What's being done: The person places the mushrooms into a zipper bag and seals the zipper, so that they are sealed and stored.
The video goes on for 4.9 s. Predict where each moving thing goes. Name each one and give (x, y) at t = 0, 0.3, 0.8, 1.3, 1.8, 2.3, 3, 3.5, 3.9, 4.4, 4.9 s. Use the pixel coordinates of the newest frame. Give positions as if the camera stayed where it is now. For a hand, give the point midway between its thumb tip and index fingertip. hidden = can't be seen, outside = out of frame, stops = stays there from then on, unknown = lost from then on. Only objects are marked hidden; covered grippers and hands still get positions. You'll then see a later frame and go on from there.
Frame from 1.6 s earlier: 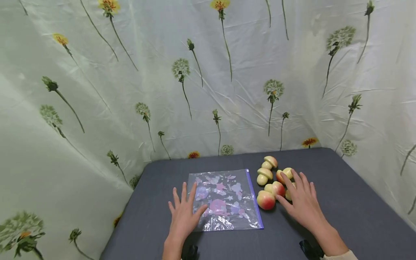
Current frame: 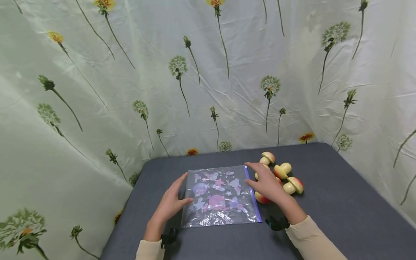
left hand: (188, 188) (187, 190) (186, 192) (188, 199) stops
right hand: (244, 173) (239, 178) (241, 184) (244, 188) (245, 187) (243, 187) (245, 181) (246, 180) (246, 178) (244, 176) (242, 173)

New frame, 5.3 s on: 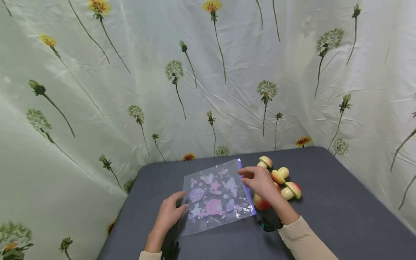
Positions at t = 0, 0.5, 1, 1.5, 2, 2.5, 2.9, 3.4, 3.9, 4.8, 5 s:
clear printed zipper bag with purple seal: (215, 196) (215, 195) (214, 195) (213, 195) (212, 197) (212, 197) (212, 197) (209, 197) (208, 197) (205, 197) (204, 197)
left hand: (185, 199) (204, 178) (232, 175) (238, 175) (239, 177) (238, 179) (236, 179) (233, 181) (229, 182) stops
right hand: (238, 177) (239, 174) (238, 172) (236, 170) (235, 169) (235, 169) (236, 170) (239, 172) (250, 178) (253, 194) (252, 195)

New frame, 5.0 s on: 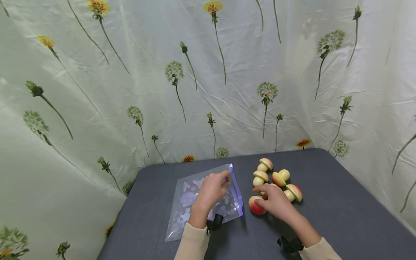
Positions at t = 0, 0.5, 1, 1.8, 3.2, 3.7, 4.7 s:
toy mushroom with red and cream cap: (258, 204) (255, 204) (254, 204) (253, 205) (250, 205) (252, 200) (250, 190)
right hand: (253, 198) (250, 202) (250, 207) (253, 208) (250, 209) (250, 204) (249, 191)

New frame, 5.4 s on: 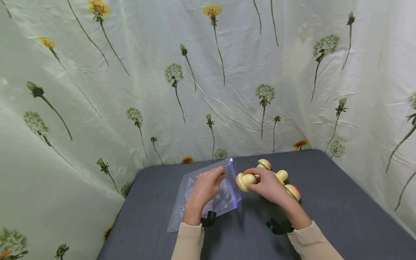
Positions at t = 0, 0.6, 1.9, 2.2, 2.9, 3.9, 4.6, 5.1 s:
toy mushroom with red and cream cap: (245, 181) (237, 179) (234, 181) (233, 182) (232, 184) (230, 188) (229, 188) (224, 194)
right hand: (245, 181) (236, 179) (232, 181) (231, 181) (231, 183) (228, 185) stops

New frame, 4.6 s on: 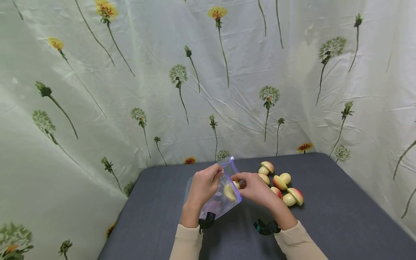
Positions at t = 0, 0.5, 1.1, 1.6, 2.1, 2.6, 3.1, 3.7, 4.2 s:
right hand: (229, 188) (229, 187) (233, 185) (240, 179) (251, 178) (259, 170) (258, 176) (261, 187) (263, 194)

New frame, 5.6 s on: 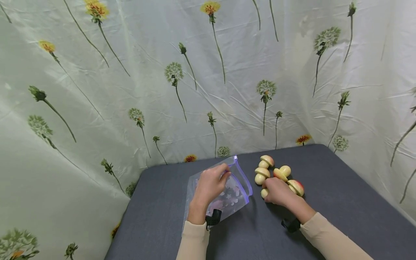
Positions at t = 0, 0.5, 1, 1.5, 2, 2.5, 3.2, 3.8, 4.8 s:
toy mushroom with red and cream cap: (268, 194) (267, 193) (268, 189) (269, 186) (266, 182) (263, 178) (261, 175) (257, 174) (245, 181)
right hand: (267, 197) (265, 196) (261, 189) (263, 188) (258, 179) (255, 175) (254, 171) (250, 170) (236, 178)

